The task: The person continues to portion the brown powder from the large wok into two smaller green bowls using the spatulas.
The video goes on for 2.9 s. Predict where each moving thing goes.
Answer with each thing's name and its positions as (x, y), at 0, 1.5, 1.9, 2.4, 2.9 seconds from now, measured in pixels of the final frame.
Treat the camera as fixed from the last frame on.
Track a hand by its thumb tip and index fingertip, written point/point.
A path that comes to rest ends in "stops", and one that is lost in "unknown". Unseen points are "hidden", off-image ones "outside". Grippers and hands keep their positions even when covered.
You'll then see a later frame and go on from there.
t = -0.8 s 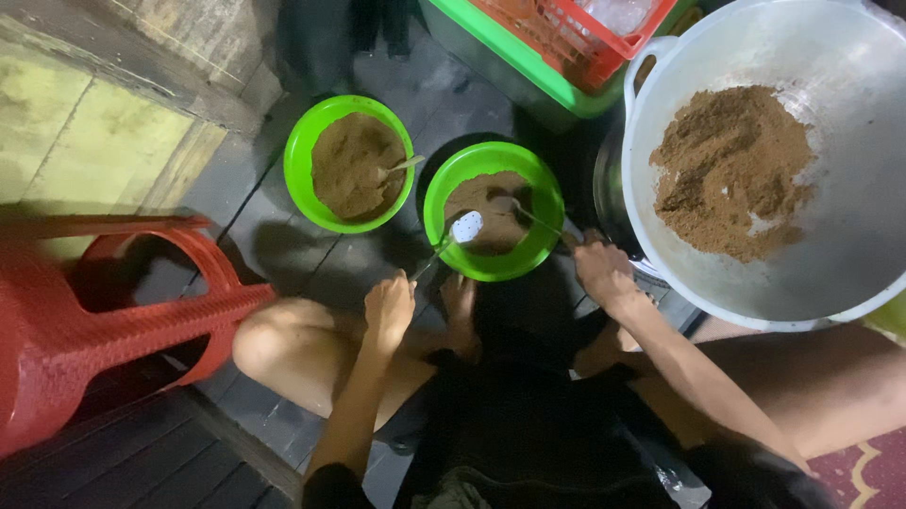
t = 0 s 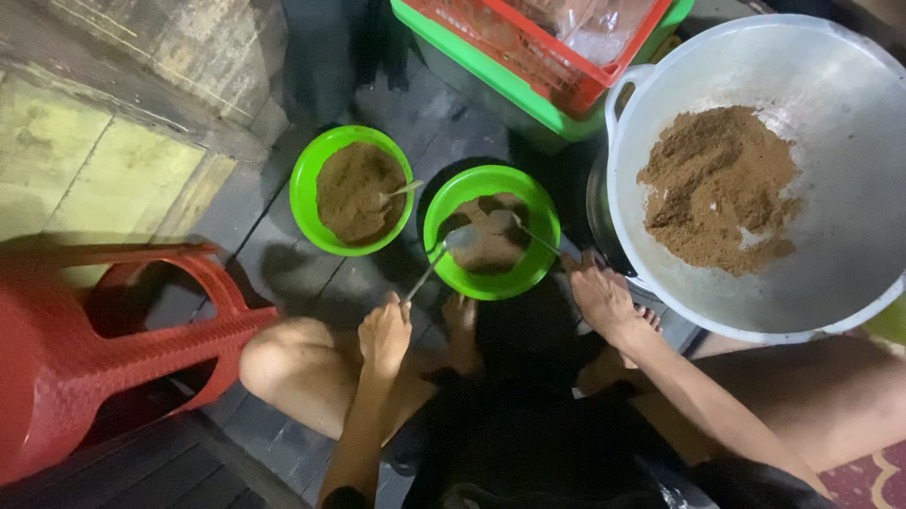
slotted metal spatula: (436, 259) (649, 149) (666, 139) (686, 126) (665, 132)
solid metal spatula: (535, 238) (867, 245) (901, 250) (854, 217) (852, 213)
left hand: (405, 305)/(396, 306) (578, 168)/(552, 171) (607, 112)/(589, 133) (650, 78)/(625, 95) (622, 131)/(591, 123)
right hand: (585, 286)/(583, 292) outside outside outside/(900, 247) outside/(890, 241)

